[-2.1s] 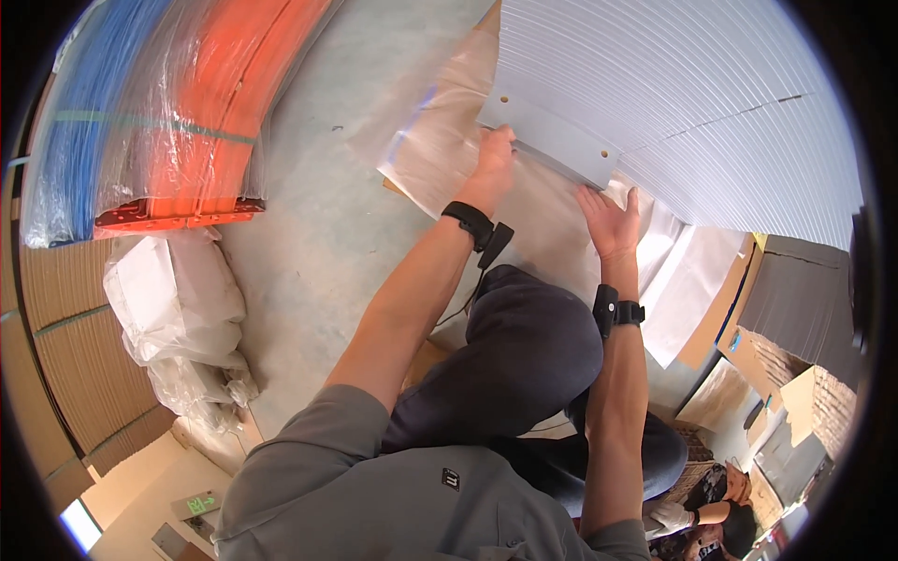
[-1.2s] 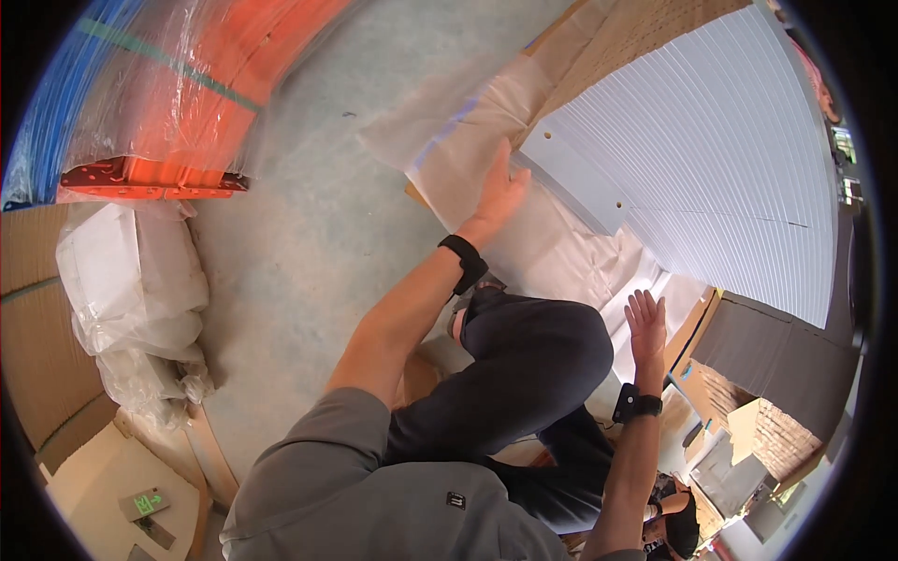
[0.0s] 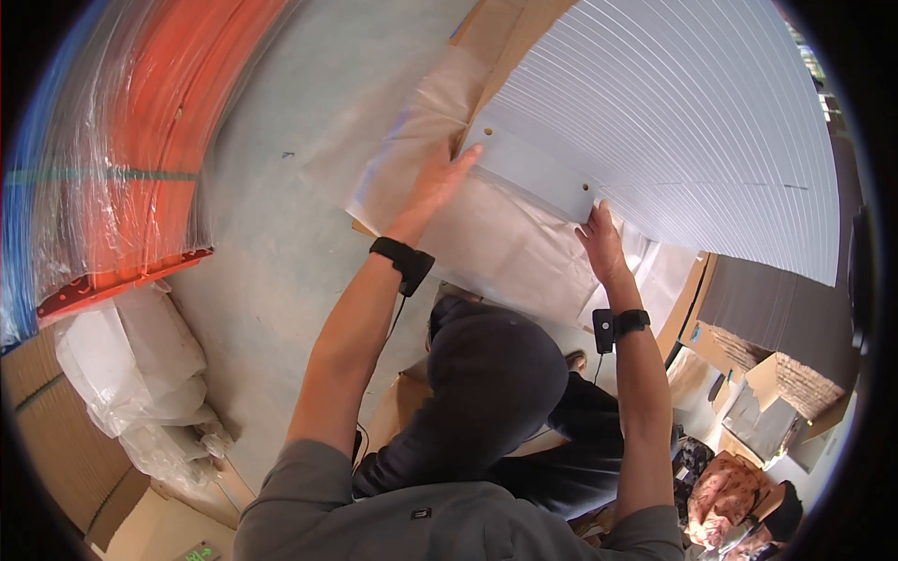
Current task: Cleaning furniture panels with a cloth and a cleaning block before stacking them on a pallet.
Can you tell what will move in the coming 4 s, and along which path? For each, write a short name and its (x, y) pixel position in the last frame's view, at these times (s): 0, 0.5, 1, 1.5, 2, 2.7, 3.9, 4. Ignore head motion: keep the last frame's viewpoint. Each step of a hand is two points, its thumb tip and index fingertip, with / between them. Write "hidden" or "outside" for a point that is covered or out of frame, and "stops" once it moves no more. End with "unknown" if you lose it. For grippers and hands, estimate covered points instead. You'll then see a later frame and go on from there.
small blue cleaning block: (695, 332) (695, 332) (698, 340) (698, 325) (692, 306) (462, 190) (476, 115) (476, 116)
narrow gray panel with two holes: (533, 168) (551, 172) stops
left hand: (493, 150)/(464, 138) (491, 253)/(492, 232) (473, 238)/(472, 231) (470, 237)/(465, 233) (546, 271)/(552, 250) (460, 192)/(462, 183) (480, 126)/(482, 115) (480, 127)/(482, 115)
right hand: (622, 211)/(597, 210) (658, 357)/(650, 360) (686, 345)/(692, 346) (690, 329)/(697, 324) (681, 319)/(688, 297) (484, 213)/(470, 214) (546, 181)/(544, 173) (545, 181)/(544, 173)

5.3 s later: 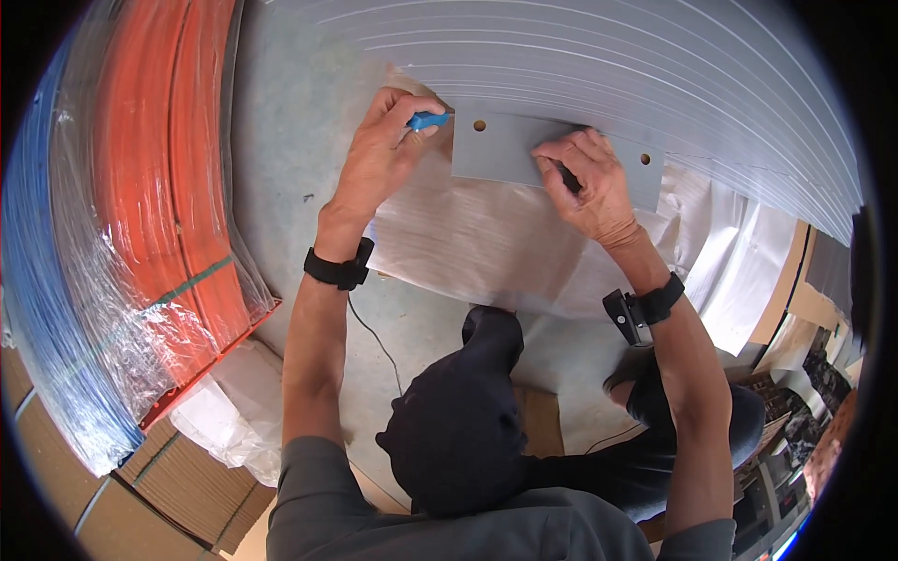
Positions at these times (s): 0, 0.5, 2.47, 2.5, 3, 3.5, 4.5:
small blue cleaning block: (428, 121) (427, 124) (424, 226) (421, 229) (440, 292) (747, 438) (789, 312)
left hand: (432, 133)/(442, 114) (436, 134)/(442, 115) (442, 238)/(434, 225) (440, 242)/(432, 229) (462, 308)/(453, 301) (723, 450)/(725, 435) (631, 428)/(637, 410)
right hand: (553, 167)/(545, 157) (552, 167)/(545, 159) (567, 157)/(565, 149) (566, 156)/(564, 147) (604, 242)/(602, 220) (718, 475)/(741, 433) (781, 319)/(785, 317)

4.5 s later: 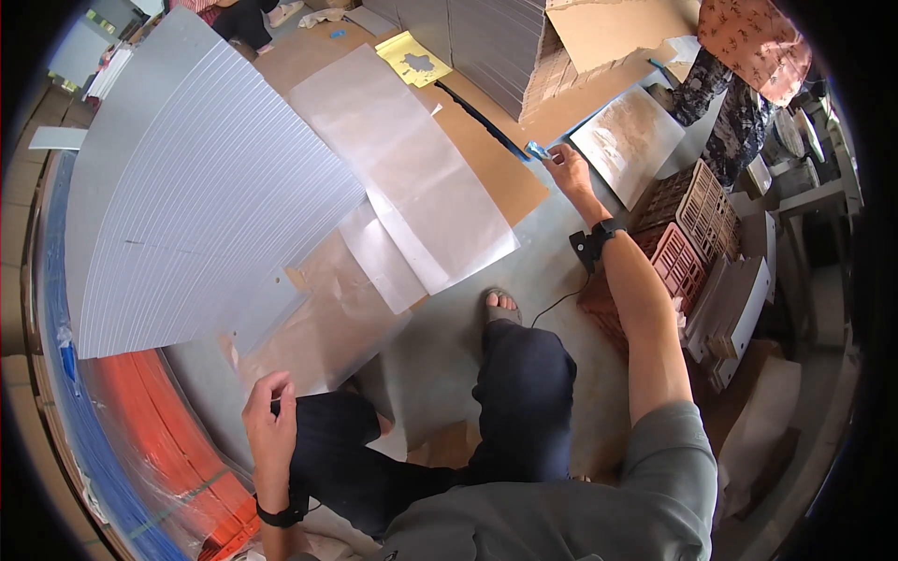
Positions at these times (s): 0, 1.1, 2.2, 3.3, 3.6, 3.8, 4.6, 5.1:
small blue cleaning block: (537, 150) (521, 136) stops
left hand: (289, 388)/(284, 378) (322, 409)/(319, 404) (283, 350)/(274, 338) (331, 420)/(326, 409) (353, 469)/(351, 455) (338, 454)/(338, 443) (363, 384)/(334, 363) (342, 381)/(319, 358)
right hand: (544, 161)/(551, 153) (528, 236)/(528, 231) (549, 343)/(548, 336) (543, 362)/(542, 353) (597, 371)/(594, 360) (603, 368)/(598, 357) (659, 412)/(656, 399) (665, 417)/(659, 401)

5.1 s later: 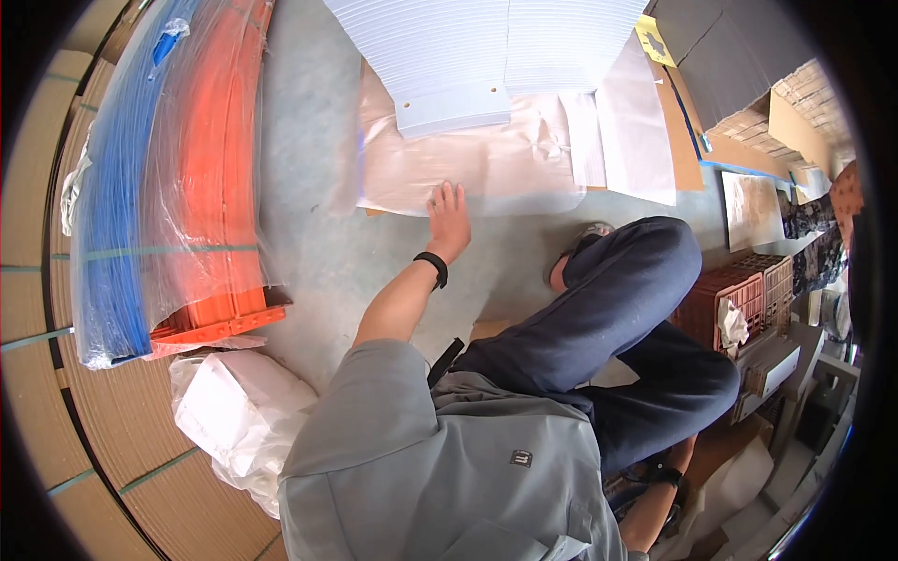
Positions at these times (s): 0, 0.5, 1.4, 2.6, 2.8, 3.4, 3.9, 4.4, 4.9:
narrow gray panel with two holes: (780, 370) (780, 370) (780, 370) (780, 370) (780, 370) (780, 370) (780, 373) (778, 369) (696, 190)
left hand: (461, 220)/(456, 186) (459, 232)/(458, 200) (461, 194)/(465, 186) (458, 196)/(464, 175) (463, 196)/(470, 173) (519, 111)/(513, 107) (632, 295)/(656, 286) (652, 319)/(675, 316) (670, 220)/(663, 211)
right hand: (693, 418)/(690, 404) (730, 389)/(728, 375) (744, 362)/(733, 357) (720, 433)/(731, 407) (718, 438)/(734, 410) (721, 425)/(714, 420) (758, 380)/(759, 396) (754, 360)/(760, 373) (732, 284)/(762, 220)

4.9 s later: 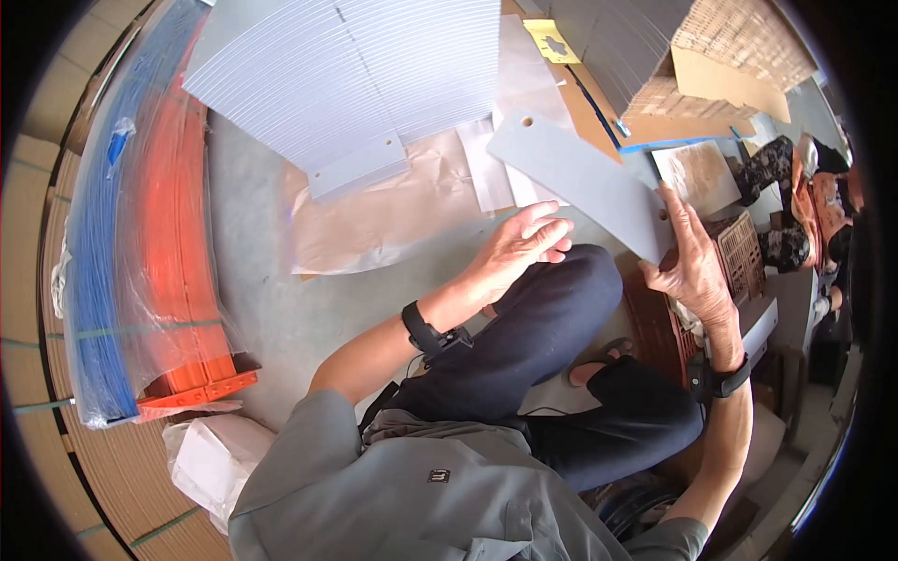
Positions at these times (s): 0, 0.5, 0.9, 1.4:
narrow gray panel with two holes: (582, 182) (404, 201) (369, 201) (372, 195)
left hand: (556, 223)/(558, 215) (411, 212)/(414, 214) (373, 209)/(377, 211) (406, 246)/(400, 225)
right hand: (655, 267)/(670, 188) (613, 268)/(628, 193) (629, 319)/(651, 271) (630, 341)/(640, 306)

